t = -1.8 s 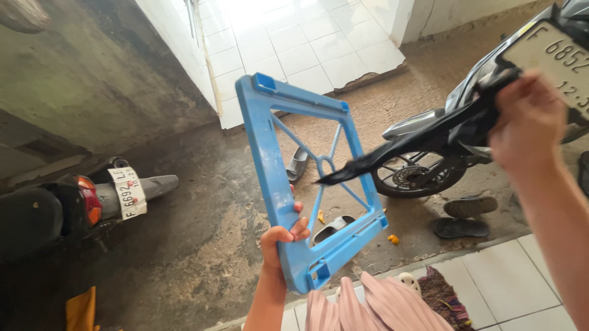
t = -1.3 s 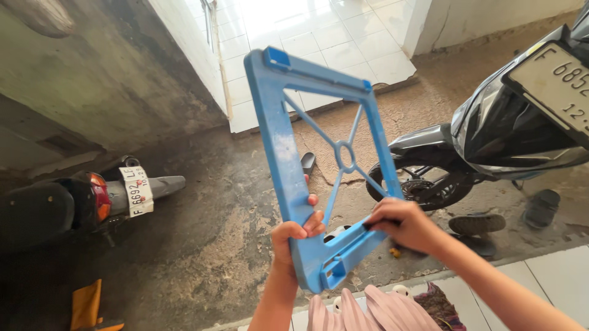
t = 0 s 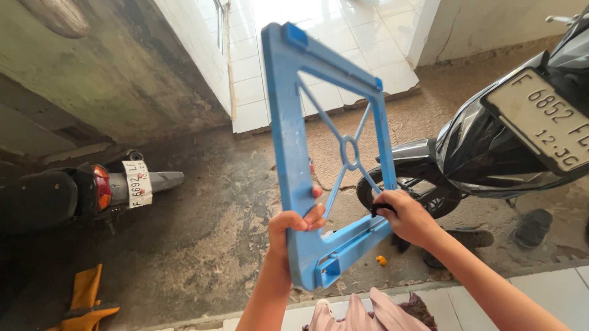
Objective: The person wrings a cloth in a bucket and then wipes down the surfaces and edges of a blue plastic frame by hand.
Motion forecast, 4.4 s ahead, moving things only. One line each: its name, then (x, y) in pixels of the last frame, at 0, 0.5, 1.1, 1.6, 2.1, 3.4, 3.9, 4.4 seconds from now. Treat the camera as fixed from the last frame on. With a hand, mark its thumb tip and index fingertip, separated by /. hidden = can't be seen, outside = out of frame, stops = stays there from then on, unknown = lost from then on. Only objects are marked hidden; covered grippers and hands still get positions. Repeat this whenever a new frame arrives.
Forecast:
blue plastic frame: (350, 153) (375, 153) (398, 151) (369, 148) (357, 146) (362, 148) (365, 163) (360, 164)
black cloth: (387, 217) (367, 207) (373, 241) (375, 258) (373, 261) (377, 249) (370, 258) (371, 267)
left hand: (301, 225)/(312, 171) (289, 144)/(330, 133) (311, 210)/(326, 193) (266, 217)/(297, 197) (260, 228)/(290, 205) (279, 227)/(305, 203) (295, 231)/(308, 207) (293, 228)/(306, 206)
right hand: (379, 213)/(376, 208) (366, 206)/(364, 196) (354, 201)/(355, 190) (358, 249)/(357, 238) (366, 250)/(360, 243) (368, 225)/(366, 218) (357, 235)/(352, 229) (355, 237)/(348, 231)

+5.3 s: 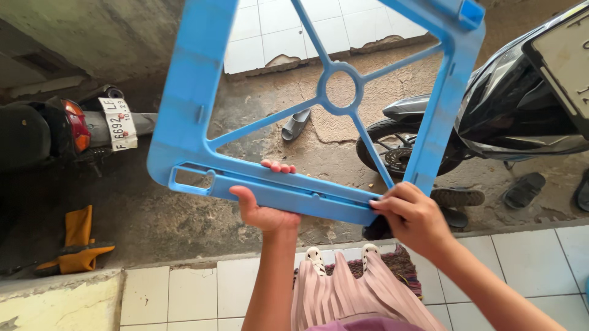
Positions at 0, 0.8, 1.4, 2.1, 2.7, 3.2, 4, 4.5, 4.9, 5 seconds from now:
blue plastic frame: (341, 88) (308, 102) (267, 105) (199, 108) (145, 134) (111, 164) (20, 174) (19, 187) (22, 160) (29, 150)
black cloth: (377, 228) (323, 205) (287, 204) (284, 216) (254, 219) (246, 216) (231, 195) (204, 180) stops
left hand: (229, 191)/(265, 164) (219, 200)/(252, 176) (181, 201)/(218, 177) (122, 211)/(162, 185) (90, 261)/(126, 223) (100, 296)/(122, 257) outside/(26, 275) outside/(13, 290) outside/(7, 253) (54, 246)/(59, 220)
right hand: (382, 207)/(373, 203) (312, 200)/(303, 197) (272, 199)/(265, 194) (287, 200)/(282, 198) (255, 199)/(246, 201) (240, 198)/(228, 204) (221, 173)/(218, 174) (197, 160)/(194, 159) stops

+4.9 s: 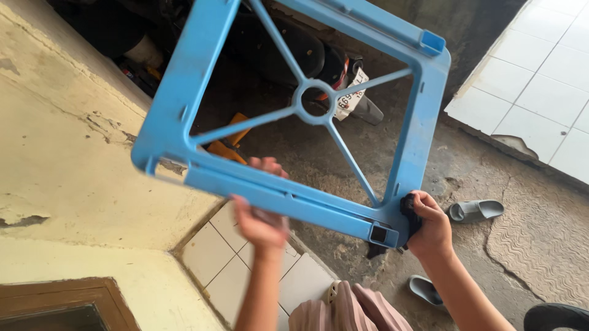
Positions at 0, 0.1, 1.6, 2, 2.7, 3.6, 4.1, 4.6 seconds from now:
blue plastic frame: (315, 101) (325, 97) (402, 121) (410, 137) (406, 121) (404, 124) (379, 114) (406, 119)
black cloth: (409, 219) (408, 222) (379, 254) (379, 264) (390, 276) (393, 268) (409, 298) (408, 264)
left hand: (242, 197)/(258, 166) (296, 200)/(301, 170) (331, 237)/(339, 193) (336, 245)/(347, 203) (330, 237)/(341, 192) (334, 225)/(342, 183) (319, 216)/(325, 175) (329, 227)/(339, 183)
right hand: (414, 197)/(412, 195) (416, 201)/(415, 200) (362, 257)/(360, 248) (368, 270)/(367, 262) (376, 266)/(375, 256) (376, 260)/(378, 256) (391, 283)/(389, 275) (394, 246)/(391, 229)

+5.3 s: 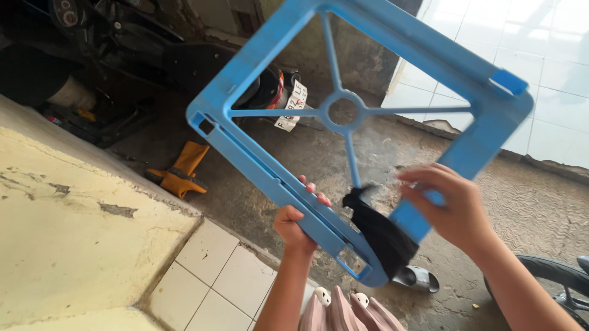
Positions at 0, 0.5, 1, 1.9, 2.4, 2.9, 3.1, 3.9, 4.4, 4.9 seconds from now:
blue plastic frame: (342, 111) (309, 77) (366, 94) (410, 165) (413, 174) (385, 136) (377, 128) (358, 116) (369, 104) (348, 96)
black cloth: (381, 234) (369, 206) (373, 241) (353, 276) (349, 290) (366, 265) (355, 252) (363, 239) (365, 238) (367, 232)
left hand: (297, 217)/(301, 178) (272, 187)/(274, 151) (298, 213)/(309, 164) (306, 224)/(335, 191) (307, 232)/(337, 200) (296, 236)/(318, 187) (297, 239)/(314, 189) (299, 227)/(309, 180) (297, 233)/(306, 183) (289, 228)/(293, 176)
right hand: (407, 194)/(403, 179) (423, 232)/(411, 231) (372, 246)/(371, 230) (359, 280)/(336, 276) (368, 292)/(340, 293) (360, 289)/(361, 273) (357, 287)/(352, 271) (375, 263)/(372, 253) (367, 272)/(367, 263) (367, 275)/(355, 258)

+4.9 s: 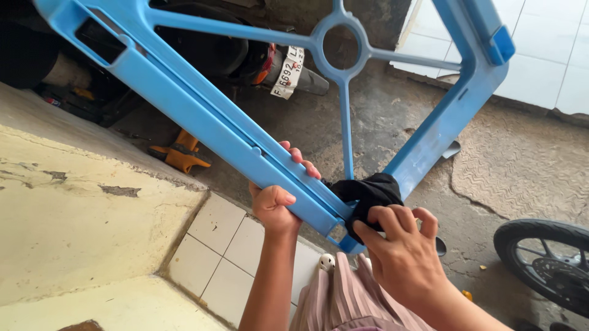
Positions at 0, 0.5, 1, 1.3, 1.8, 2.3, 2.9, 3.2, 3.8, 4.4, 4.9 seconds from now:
blue plastic frame: (341, 47) (331, 47) (355, 38) (350, 41) (341, 36) (340, 29) (383, 35) (387, 43) (374, 49) (366, 28) (394, 68)
black cloth: (370, 200) (374, 199) (384, 203) (391, 197) (394, 191) (387, 197) (388, 211) (388, 213) (389, 210) (389, 200) (369, 229)
left hand: (285, 202)/(286, 146) (278, 198)/(280, 144) (289, 196)/(294, 140) (291, 189)/(291, 136) (291, 186)/(291, 135) (284, 189)/(287, 134) (296, 209)/(307, 147) (302, 210)/(313, 148) (300, 202)/(308, 145) (309, 197)/(310, 139) (330, 196)/(340, 149)
right hand: (371, 244)/(358, 227) (375, 241)/(372, 230) (384, 249)/(376, 236) (411, 248)/(396, 239) (400, 243)/(396, 233) (397, 239)/(406, 229) (374, 252)/(395, 247) (386, 258)/(376, 245) (392, 259)/(383, 244) (362, 261)/(375, 252) (390, 255)/(365, 241)

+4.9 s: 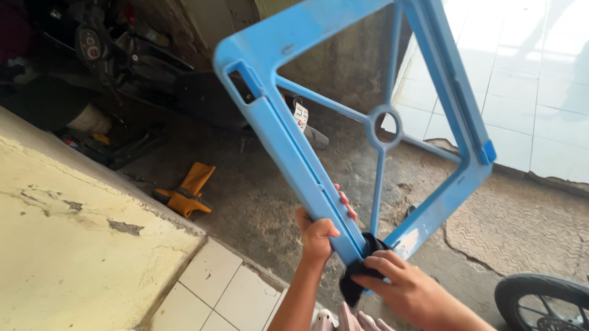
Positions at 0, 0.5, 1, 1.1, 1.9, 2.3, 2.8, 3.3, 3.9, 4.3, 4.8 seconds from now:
blue plastic frame: (385, 127) (401, 120) (371, 135) (378, 139) (392, 140) (397, 143) (389, 150) (374, 145) (343, 183) (365, 189) (352, 181)
black cloth: (364, 267) (375, 218) (396, 126) (398, 65) (366, 124) (370, 152) (360, 158) (297, 137) (310, 146) (327, 143) (341, 147)
left hand: (330, 231)/(339, 189) (337, 223)/(351, 182) (318, 208)/(332, 177) (319, 210)/(335, 179) (318, 206)/(337, 180) (306, 192)/(327, 164) (254, 126)/(294, 120) (251, 138)/(285, 135) (263, 132)/(290, 142) (270, 132)/(302, 142) (276, 135)/(304, 143)
right hand: (384, 294)/(360, 278) (373, 221)/(371, 213) (438, 67)/(428, 84) (433, 26)/(416, 35) (353, 114)/(373, 104) (368, 126)/(380, 118) (361, 145)/(362, 126) (313, 141)/(289, 136) (319, 141)/(292, 143) (326, 127)/(298, 128) (361, 142)/(331, 123)

